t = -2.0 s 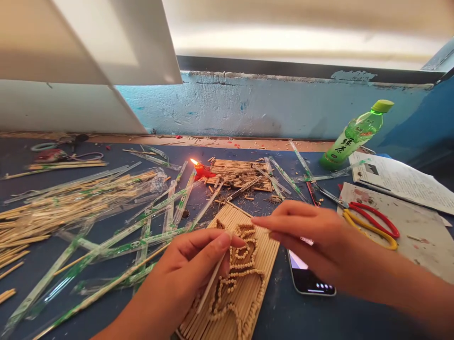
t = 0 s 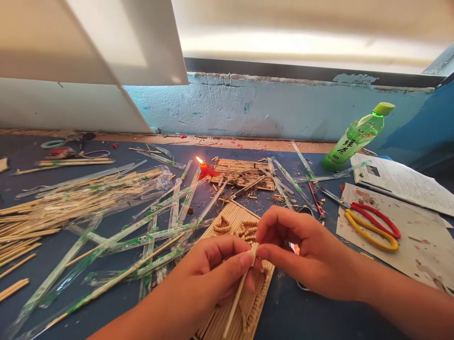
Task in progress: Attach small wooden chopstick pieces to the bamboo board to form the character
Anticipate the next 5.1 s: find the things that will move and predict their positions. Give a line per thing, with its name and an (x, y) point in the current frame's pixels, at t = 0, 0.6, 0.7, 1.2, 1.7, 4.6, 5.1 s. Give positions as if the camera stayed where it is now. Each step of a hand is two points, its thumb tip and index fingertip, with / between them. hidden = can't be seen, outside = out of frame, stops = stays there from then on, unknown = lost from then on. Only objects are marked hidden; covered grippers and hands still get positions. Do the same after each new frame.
scissors with red and yellow handles: (358, 214) (358, 214) (358, 214) (358, 214) (358, 214) outside (307, 336)
wooden chopstick length: (239, 291) (245, 288) (245, 288) (249, 288) (252, 295) (253, 332) (255, 332)
short wooden chopstick piece: (254, 249) (252, 249) (251, 250) (253, 252) (251, 256) (250, 289) (252, 292)
left hand: (257, 253)/(260, 274) (258, 252)/(263, 275) (258, 254)/(261, 281) (262, 259)/(257, 263) (262, 272)/(252, 264) (259, 293)/(251, 274) (265, 290)/(253, 274)
right hand: (258, 255)/(260, 249) (257, 255)/(251, 245) (257, 256)/(251, 247) (256, 260)/(252, 250) (255, 259)/(249, 251) outside outside/(291, 336)

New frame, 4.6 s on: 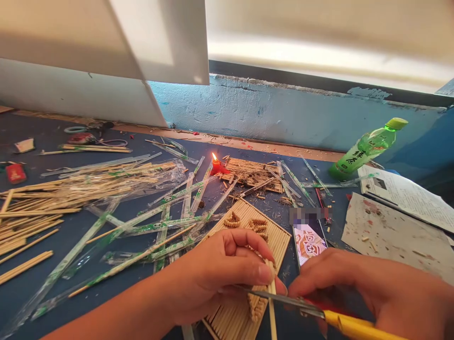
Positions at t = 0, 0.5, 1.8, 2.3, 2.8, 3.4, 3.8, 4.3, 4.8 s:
scissors with red and yellow handles: (325, 314) (328, 309) (321, 306) (317, 320) (316, 320) (316, 318) (316, 318) (307, 321) (320, 270)
wooden chopstick length: (272, 310) (274, 309) (273, 305) (277, 314) (277, 313) (276, 310) (276, 311) (270, 313) (266, 261)
short wooden chopstick piece: (269, 274) (271, 277) (269, 283) (272, 314) (272, 313) (272, 310) (272, 311) (273, 297) hidden
left hand: (278, 277)/(268, 262) (284, 275)/(270, 262) (283, 272)/(272, 266) (289, 294)/(282, 285) (291, 301)/(286, 288) (288, 296)/(288, 284) (286, 298)/(282, 285) (279, 278)/(273, 271) (268, 240)/(281, 267)
right hand: outside outside/(300, 324) outside/(290, 309) outside/(284, 310) outside/(290, 311) outside/(293, 313) outside/(288, 307) outside/(294, 333) (300, 283)/(281, 251)

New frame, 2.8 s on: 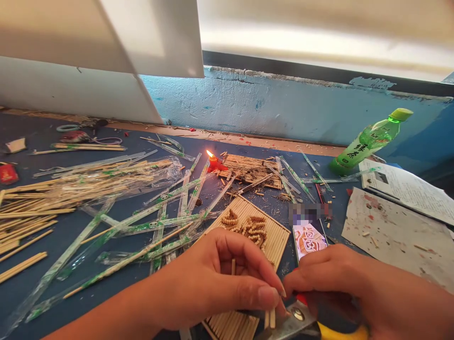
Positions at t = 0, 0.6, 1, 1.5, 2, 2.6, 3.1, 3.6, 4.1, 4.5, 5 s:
scissors with red and yellow handles: (314, 324) (314, 321) (314, 322) (304, 325) (316, 270) (307, 272) (307, 274) (304, 274) (302, 276) (299, 275) (387, 221)
wooden chopstick length: (272, 318) (271, 315) (271, 316) (264, 319) (262, 261) (259, 243) (262, 242) (260, 241) (260, 242) (259, 240) (260, 229)
short wooden chopstick piece: (267, 318) (267, 315) (267, 316) (268, 302) hidden hidden hidden hidden hidden hidden hidden
left hand: (288, 305)/(282, 291) (284, 299)/(284, 287) (282, 302)/(278, 289) (274, 281)/(269, 273) (264, 240)/(278, 268) (267, 242)/(272, 276) (272, 253)/(276, 274) (271, 253)/(275, 275) (260, 253)/(271, 264) (266, 251)/(269, 272) (262, 234)/(259, 257)
right hand: outside/(288, 312) outside/(291, 313) outside/(286, 308) outside/(292, 334) (299, 282)/(278, 250) (295, 293)/(273, 289) (298, 290)/(272, 280) (297, 290)/(285, 292) (297, 282)/(295, 290) (293, 295)/(287, 290) (374, 221)/(381, 217)

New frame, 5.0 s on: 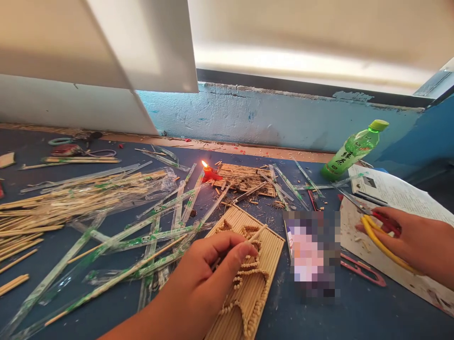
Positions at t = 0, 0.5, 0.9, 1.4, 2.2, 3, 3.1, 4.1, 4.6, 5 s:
wooden chopstick length: (252, 239) (264, 252) (256, 252) (244, 260) (389, 214) (386, 221) (372, 235) (276, 248) (273, 250) (268, 251)
short wooden chopstick piece: hidden hidden hidden hidden hidden hidden hidden (279, 235) (274, 235) (269, 230)
left hand: (253, 245)/(252, 268) (263, 260)/(260, 284) (259, 259)/(255, 284) (254, 238)/(261, 261) (355, 258)/(368, 249) (399, 237)/(392, 244) (397, 246)/(388, 254) (285, 240)/(290, 252) (280, 238)/(287, 244) (278, 234)/(280, 240)
right hand: (364, 226)/(370, 221) (322, 240)/(309, 215) (278, 255)/(291, 269) (268, 241)/(262, 252) (408, 207)/(393, 206) (394, 219)/(381, 219) (385, 226)/(368, 228) (276, 228)/(276, 223) (271, 232)/(274, 227) (269, 234)/(270, 228)

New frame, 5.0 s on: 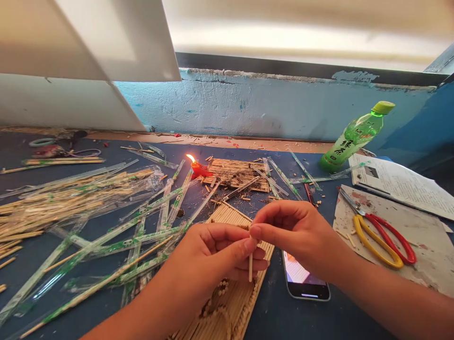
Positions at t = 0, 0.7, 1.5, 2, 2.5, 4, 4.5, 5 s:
scissors with red and yellow handles: (371, 225) (371, 225) hidden hidden (338, 286) (349, 298) (291, 228) (290, 236)
wooden chopstick length: (250, 259) (247, 246) (248, 244) (248, 254) (251, 274) (244, 250) (262, 281) (253, 257)
short wooden chopstick piece: (252, 235) (244, 226) (244, 225) (245, 228) (252, 244) (239, 224) (255, 248) (247, 236)
left hand: (262, 238)/(266, 244) (253, 230)/(260, 243) (252, 230)/(257, 235) (254, 236)/(257, 241) (262, 248)/(268, 264) (250, 235)/(253, 247) (272, 254)/(267, 271) (260, 242)/(255, 249)
right hand: (252, 240)/(254, 232) (254, 258)/(246, 221) unknown

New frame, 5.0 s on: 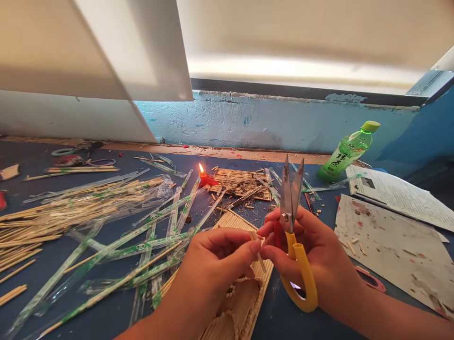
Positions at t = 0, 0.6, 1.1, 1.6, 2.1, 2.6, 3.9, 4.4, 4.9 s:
scissors with red and yellow handles: (292, 238) (284, 257) (285, 244) (290, 233) (292, 234) (294, 228) (281, 252) (283, 249) (281, 247)
wooden chopstick length: (260, 255) (257, 245) (255, 239) (260, 242) (260, 239) (264, 246) (263, 213) stops
short wooden chopstick piece: (255, 237) (251, 237) (262, 246) (263, 239) (263, 244) (265, 243) (251, 218) stops
left hand: (266, 241)/(262, 249) (265, 243)/(263, 248) (265, 239)/(262, 240) (267, 244)/(266, 240) (256, 234)/(261, 235) (260, 240)/(263, 247) (251, 231)/(250, 224) (250, 225)/(252, 223) (250, 225)/(251, 223)
right hand: (263, 257)/(267, 225) (262, 262)/(259, 229) (265, 256)/(263, 222) (266, 249)/(269, 224) (269, 257)/(271, 221) (276, 254)/(272, 222) (259, 262)/(262, 261) (262, 262)/(271, 260) (260, 254)/(266, 257)

